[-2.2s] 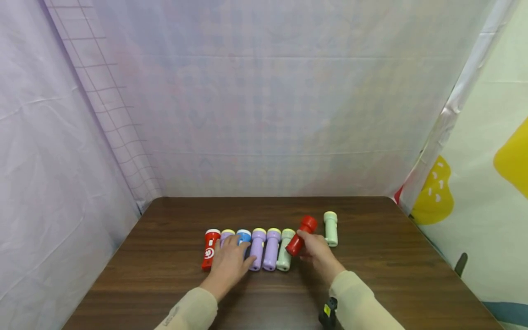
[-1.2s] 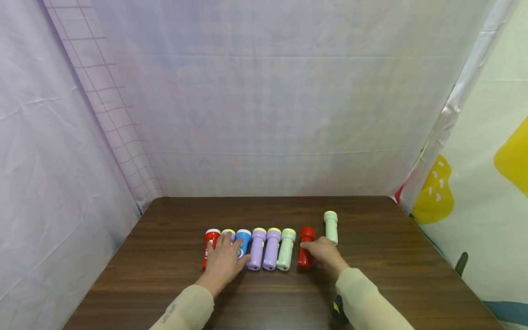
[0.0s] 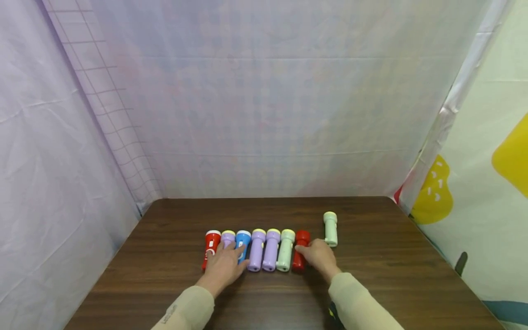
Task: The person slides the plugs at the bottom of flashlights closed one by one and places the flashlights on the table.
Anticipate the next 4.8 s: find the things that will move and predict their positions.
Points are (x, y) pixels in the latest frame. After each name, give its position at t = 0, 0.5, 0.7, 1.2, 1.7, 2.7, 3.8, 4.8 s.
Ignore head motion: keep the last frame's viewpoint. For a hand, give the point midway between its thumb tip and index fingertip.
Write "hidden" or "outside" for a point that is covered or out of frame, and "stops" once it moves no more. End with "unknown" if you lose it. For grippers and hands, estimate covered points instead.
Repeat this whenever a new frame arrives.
right hand: (299, 251) (299, 251) (299, 249) (299, 249) (304, 246) (335, 225) (329, 230) (330, 233)

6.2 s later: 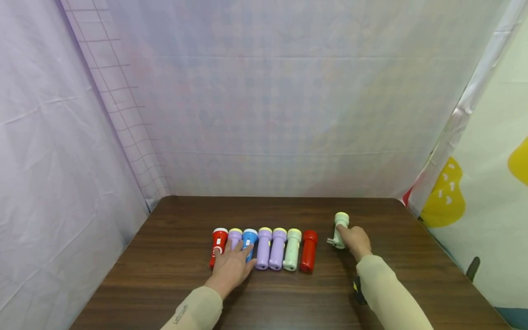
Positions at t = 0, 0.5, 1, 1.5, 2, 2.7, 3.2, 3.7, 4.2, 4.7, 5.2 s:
pale green flashlight with yellow rim: (341, 230) (339, 226) (330, 222) (318, 225) (310, 226) (306, 228) (296, 229) (292, 230) stops
left hand: (253, 252) (253, 252) (253, 253) (253, 252) (253, 252) (258, 248) (274, 241) (273, 236) (272, 238) stops
right hand: (340, 232) (337, 228) (328, 223) (313, 224) (304, 226) (300, 229) (290, 228) (287, 227) stops

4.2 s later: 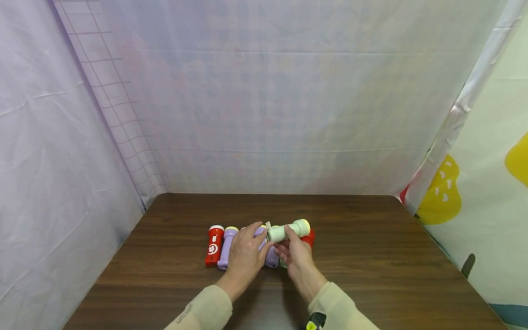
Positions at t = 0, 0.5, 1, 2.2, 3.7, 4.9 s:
pale green flashlight with yellow rim: (289, 230) (289, 230) (289, 230) (302, 224) (328, 232) hidden
left hand: (269, 236) (268, 238) (267, 239) (268, 245) (250, 248) unknown
right hand: (283, 228) (282, 228) (281, 228) (295, 222) (322, 234) unknown

